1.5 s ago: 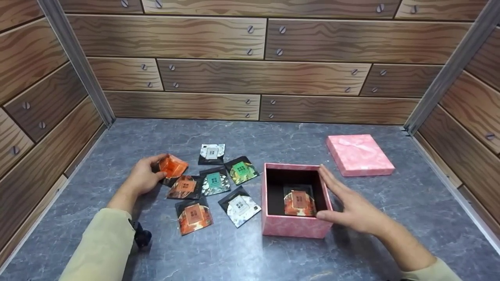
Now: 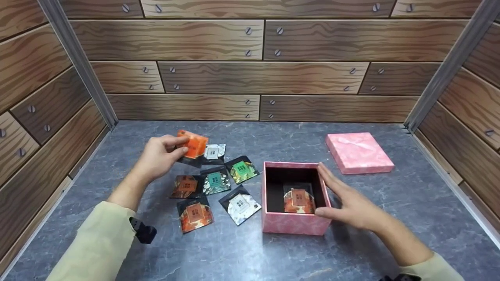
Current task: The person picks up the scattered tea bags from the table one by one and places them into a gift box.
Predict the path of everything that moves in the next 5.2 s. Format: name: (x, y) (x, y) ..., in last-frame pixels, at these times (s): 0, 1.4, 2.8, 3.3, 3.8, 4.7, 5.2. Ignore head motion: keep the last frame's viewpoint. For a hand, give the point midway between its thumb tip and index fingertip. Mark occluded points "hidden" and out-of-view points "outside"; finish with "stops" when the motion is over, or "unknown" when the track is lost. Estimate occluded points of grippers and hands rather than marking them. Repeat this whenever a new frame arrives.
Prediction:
bright orange tea bag: (192, 148) (278, 165) (300, 185) (304, 188) (301, 191) (303, 194) (299, 198)
left hand: (197, 148) (278, 170) (303, 191) (307, 192) (306, 197) (305, 199) (308, 191)

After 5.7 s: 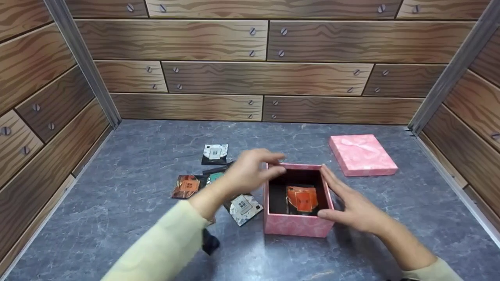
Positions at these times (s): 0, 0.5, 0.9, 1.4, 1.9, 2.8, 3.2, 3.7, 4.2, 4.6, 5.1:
brown-orange and black tea bag: (188, 186) (188, 186) (188, 186) (188, 186) (188, 186) (190, 186) (189, 185) (188, 184) (187, 184) (186, 186) (181, 177)
left hand: (292, 166) (231, 146) (208, 158) (199, 171) (197, 176) (201, 181) (201, 181) (200, 180) (200, 179) (198, 177) (193, 168)

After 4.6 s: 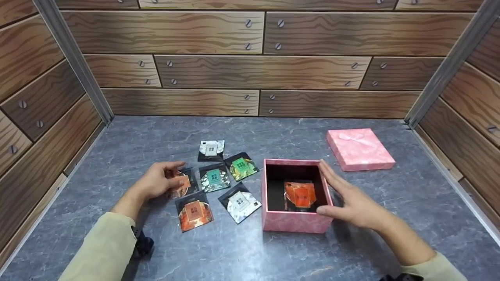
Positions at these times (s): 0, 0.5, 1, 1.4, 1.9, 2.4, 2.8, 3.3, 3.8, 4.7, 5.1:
brown-orange and black tea bag: (183, 183) (177, 174) (186, 167) (205, 156) (235, 158) (262, 158) (285, 170) (299, 183) (303, 188) (303, 193) (303, 195)
left hand: (195, 174) (189, 165) (191, 159) (208, 154) (237, 155) (262, 158) (285, 173) (300, 185) (305, 190) (304, 199) (305, 200)

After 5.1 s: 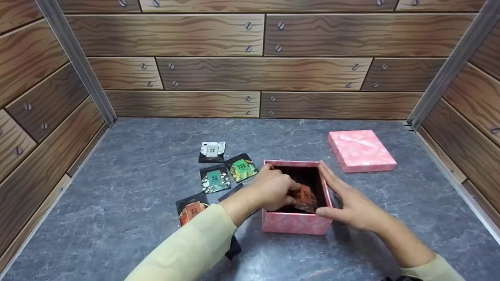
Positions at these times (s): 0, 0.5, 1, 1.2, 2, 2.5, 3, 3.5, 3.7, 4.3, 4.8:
left hand: (305, 201) (304, 192) (286, 162) (266, 155) (205, 175) (204, 200) (203, 204) (204, 203) (204, 204) (204, 205) (202, 196)

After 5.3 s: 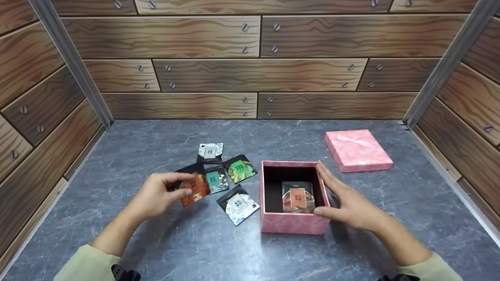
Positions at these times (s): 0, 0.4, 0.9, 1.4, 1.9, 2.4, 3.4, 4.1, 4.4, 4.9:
red-orange and black tea bag: (193, 184) (209, 174) (234, 163) (259, 161) (280, 169) (291, 182) (299, 194) stops
left hand: (203, 188) (217, 176) (242, 167) (265, 164) (285, 173) (297, 182) (303, 197) (304, 196) (305, 189) (287, 159)

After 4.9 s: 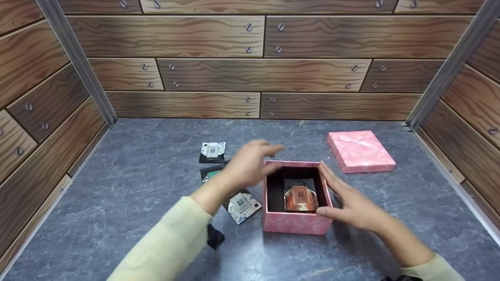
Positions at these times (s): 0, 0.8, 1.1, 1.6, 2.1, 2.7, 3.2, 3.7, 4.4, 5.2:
white and black tea bag: (212, 152) (212, 152) (212, 152) (214, 149) (214, 149) (211, 150) (202, 148) (213, 133) (272, 158) (297, 184)
left hand: (290, 159) (221, 142) (220, 144) (222, 150) (221, 152) (218, 153) (209, 149) (218, 135) (272, 158) (299, 184)

